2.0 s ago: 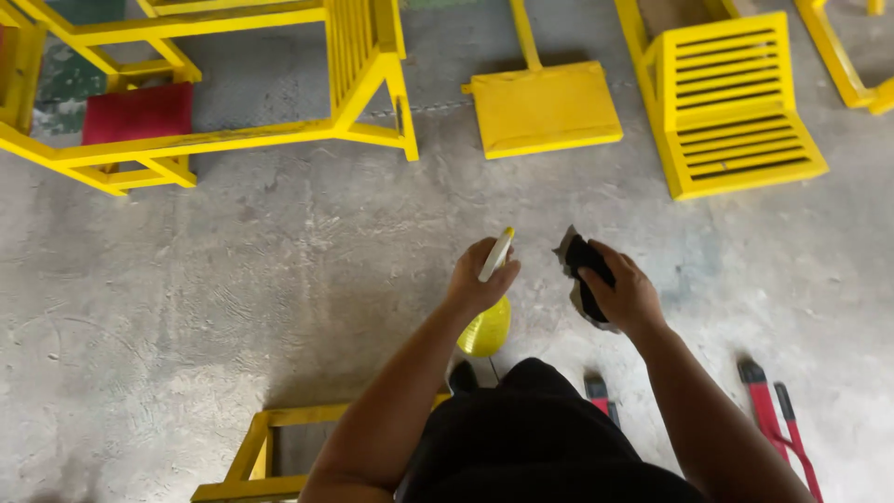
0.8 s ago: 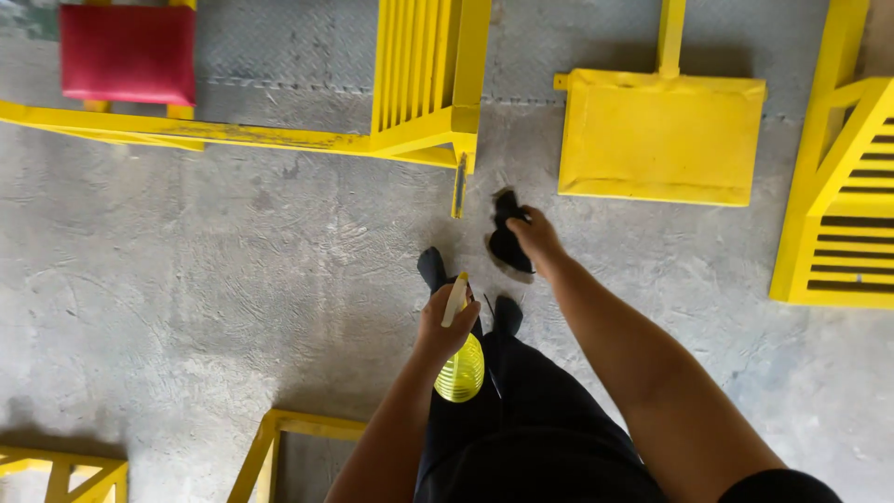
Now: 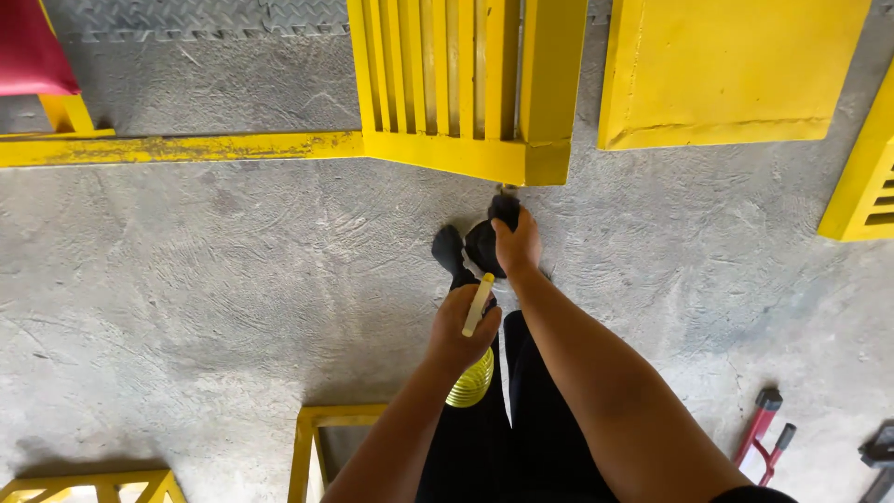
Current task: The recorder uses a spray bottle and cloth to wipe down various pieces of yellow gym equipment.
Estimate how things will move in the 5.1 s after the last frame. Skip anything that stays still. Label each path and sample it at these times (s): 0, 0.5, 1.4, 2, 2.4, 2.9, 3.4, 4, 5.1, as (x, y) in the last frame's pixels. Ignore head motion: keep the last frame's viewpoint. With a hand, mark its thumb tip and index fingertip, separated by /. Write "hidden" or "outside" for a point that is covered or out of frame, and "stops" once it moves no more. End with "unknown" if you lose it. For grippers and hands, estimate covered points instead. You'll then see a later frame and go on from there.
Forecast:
yellow spray bottle with white trigger head: (471, 363) (474, 349) (477, 313) (514, 233) (510, 195) (529, 196) (514, 228) (502, 306) (589, 33)
black cleaning cloth: (490, 236) (500, 233) (585, 200) outside (549, 91) outside outside (519, 139) outside
left hand: (495, 312)/(486, 300) (496, 298)/(487, 288) (507, 254)/(498, 239) (533, 152)/(516, 138) (523, 109)/(504, 97) (541, 111)/(522, 106) (523, 141)/(506, 131) (521, 216)/(509, 214) outside
right hand: (495, 220)/(513, 206) (496, 221)/(520, 213) (598, 187)/(610, 155) outside (529, 172)/(518, 116) outside outside (514, 201)/(498, 155) outside

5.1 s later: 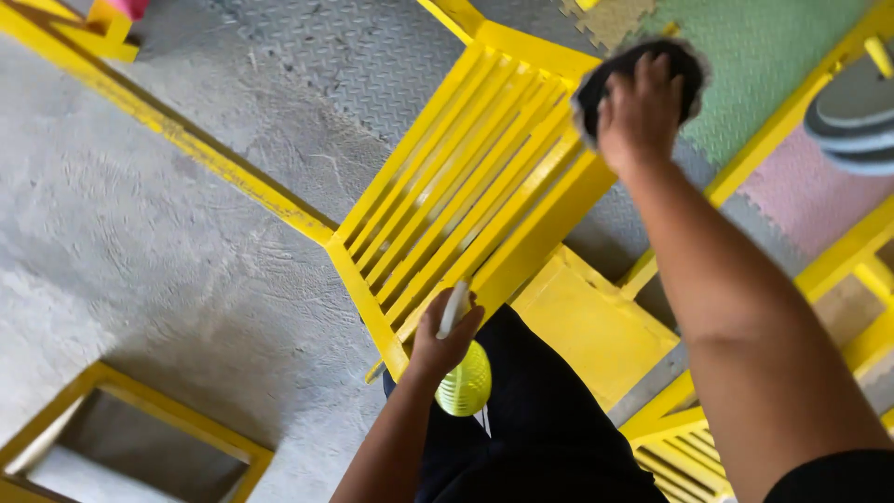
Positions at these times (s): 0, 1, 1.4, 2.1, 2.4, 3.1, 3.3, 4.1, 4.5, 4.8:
yellow spray bottle with white trigger head: (462, 366) (356, 440) (356, 445) (352, 391) (355, 390) (371, 377) (359, 380) (356, 402) (373, 434) (374, 429)
black cleaning cloth: (640, 89) (452, 260) (376, 350) (320, 233) (339, 291) (320, 239) (338, 299) (352, 296) (461, 265) (408, 313)
left hand: (481, 311)/(472, 302) (352, 382)/(347, 374) (344, 391)/(340, 388) (342, 353)/(337, 353) (338, 353)/(338, 355) (353, 337)/(353, 337) (341, 342)/(341, 338) (342, 352)/(337, 350) (377, 391)/(367, 376) (387, 375)/(379, 363)
right hand: (601, 106)/(613, 81) (465, 285)/(448, 268) (395, 383)/(378, 363) (338, 269)/(338, 256) (359, 323)/(367, 308) (337, 267)/(335, 254) (359, 320)/(345, 313) (365, 318)/(351, 298) (475, 292)/(460, 268) (411, 337)/(403, 327)

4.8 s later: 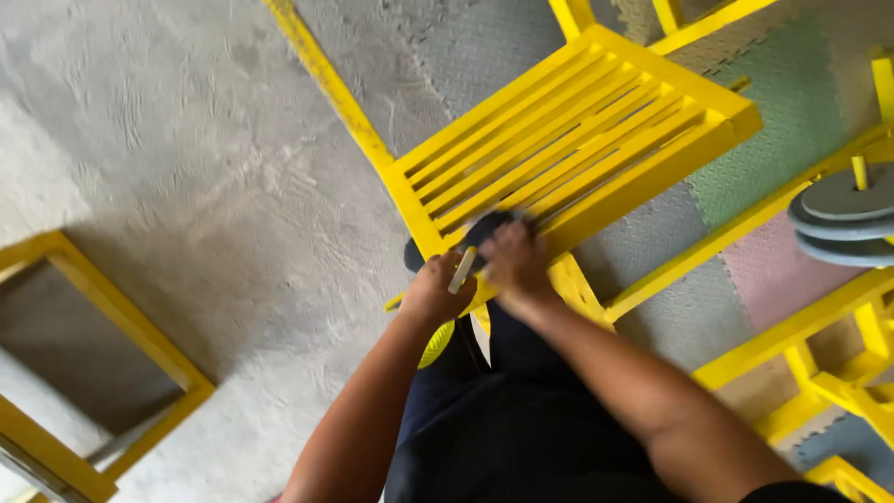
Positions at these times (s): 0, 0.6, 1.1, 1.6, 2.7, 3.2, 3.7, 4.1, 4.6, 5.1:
yellow spray bottle with white trigger head: (441, 328) (554, 305) (652, 243) (662, 236) (706, 198) (722, 153) (718, 110) (685, 117) (665, 101) (608, 85)
black cleaning cloth: (496, 235) (709, 124) (724, 119) (730, 139) (708, 146) (742, 107) (769, 71) (699, 102) (685, 86) (561, 67)
left hand: (472, 279)/(461, 269) (593, 258)/(578, 245) (688, 201)/(670, 184) (697, 199)/(679, 190) (735, 179)/(724, 165) (735, 127)/(731, 110) (723, 115)/(715, 101) (694, 115)/(675, 101) (678, 100)/(660, 93) (619, 85)/(605, 79)
right hand: (492, 257)/(485, 247) (682, 149)/(696, 122) (702, 147)/(722, 116) (712, 158)/(750, 136) (711, 159)/(700, 152) (726, 125)/(733, 98) (759, 94)/(755, 71) (703, 115)/(689, 96) (687, 118)/(672, 92) (550, 86)/(545, 69)

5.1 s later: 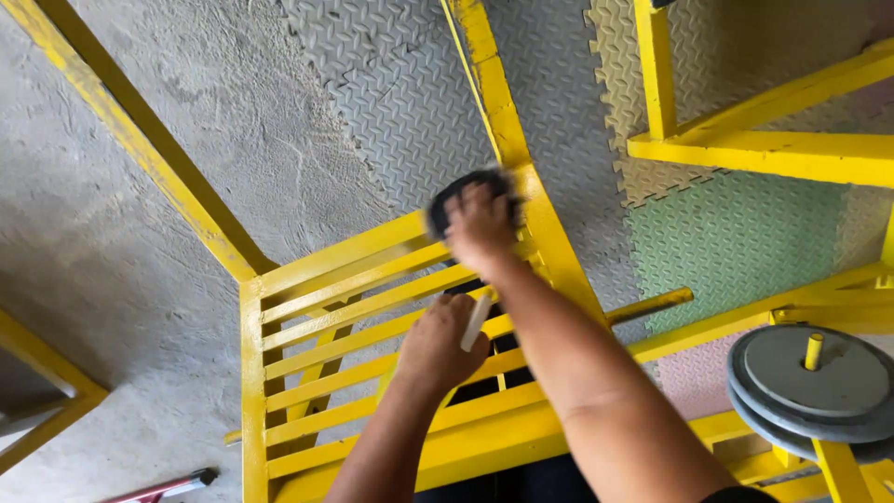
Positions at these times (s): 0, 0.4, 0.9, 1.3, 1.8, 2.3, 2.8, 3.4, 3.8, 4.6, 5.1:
yellow spray bottle with white trigger head: (469, 333) (376, 374) (341, 440) (371, 489) outside outside outside outside (195, 466) (204, 414) (218, 384)
black cleaning cloth: (472, 204) (501, 187) (490, 213) (450, 315) (571, 324) (342, 408) (440, 386) (462, 316) (288, 340) (299, 268) (436, 211)
left hand: (480, 342)/(472, 316) (453, 339)/(439, 315) (417, 381)/(398, 359) (440, 424)/(420, 402) (455, 453)/(435, 421) (328, 482)/(307, 456) (253, 486)/(235, 460) (259, 454)/(246, 430) (247, 406)/(232, 389) (250, 361)/(241, 347) (266, 331)/(258, 316)
right hand: (451, 230)/(455, 199) (489, 216)/(481, 192) (497, 243)/(482, 224) (461, 343)/(444, 325) (575, 337)/(562, 312) (344, 457)/(330, 429) (441, 409)/(424, 392) (472, 332)/(451, 316) (284, 366)/(268, 353) (298, 292)/(287, 273) (443, 232)/(429, 215)

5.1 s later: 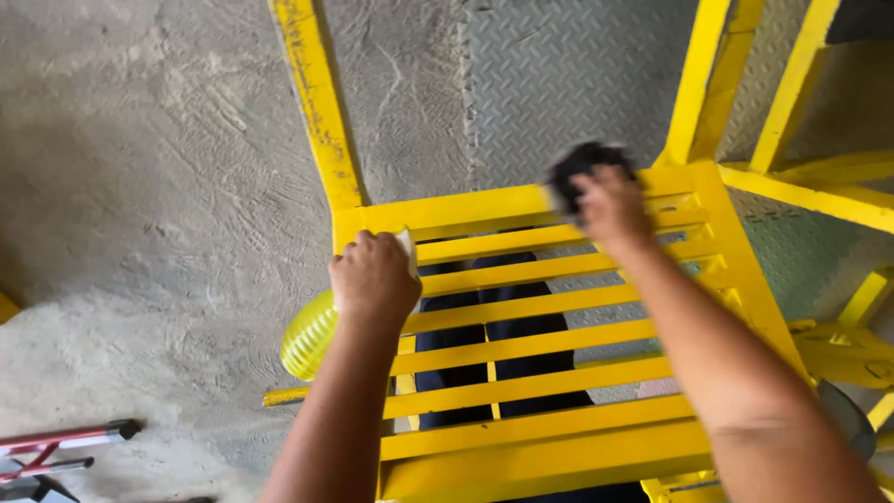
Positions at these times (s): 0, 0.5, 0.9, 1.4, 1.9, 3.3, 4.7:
yellow spray bottle with white trigger head: (324, 327) (348, 393) (340, 499) outside outside outside outside
black cleaning cloth: (590, 176) (490, 261) (716, 354) (779, 409) outside outside outside
left hand: (397, 271)/(382, 251) (439, 341)/(425, 315) (448, 451)/(439, 415) outside outside outside outside
right hand: (589, 202)/(577, 179) (487, 287)/(477, 271) (690, 373)/(691, 352) (754, 429)/(750, 406) outside outside outside

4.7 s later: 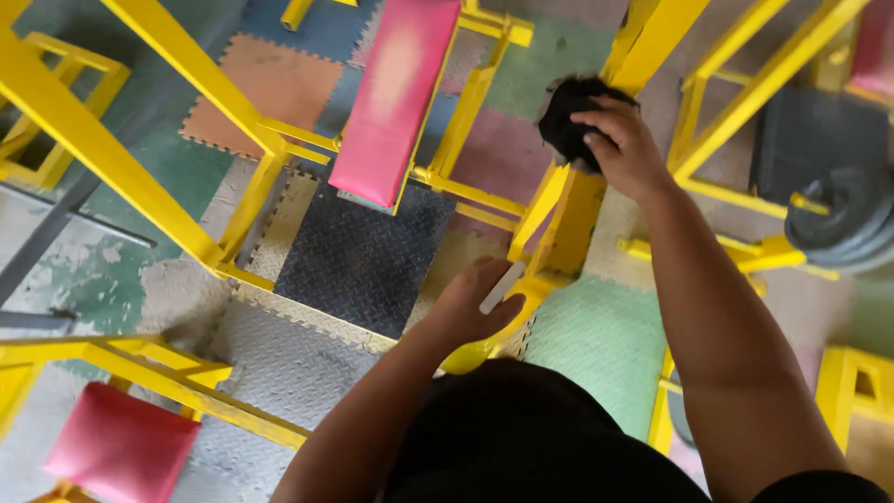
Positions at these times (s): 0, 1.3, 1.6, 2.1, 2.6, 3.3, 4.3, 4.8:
yellow spray bottle with white trigger head: (472, 341) (393, 346) (416, 321) (355, 334) (196, 301) outside outside outside
black cleaning cloth: (584, 122) (481, 309) (551, 217) (581, 155) (438, 322) outside outside outside
left hand: (519, 300)/(517, 273) (446, 319)/(456, 296) (460, 288)/(465, 261) (392, 287)/(395, 266) (217, 255)/(213, 239) outside outside outside
right hand: (588, 139)/(578, 118) (482, 327)/(487, 310) (522, 271)/(528, 261) (556, 215)/(560, 201) (434, 302)/(451, 307) (14, 119)/outside outside outside

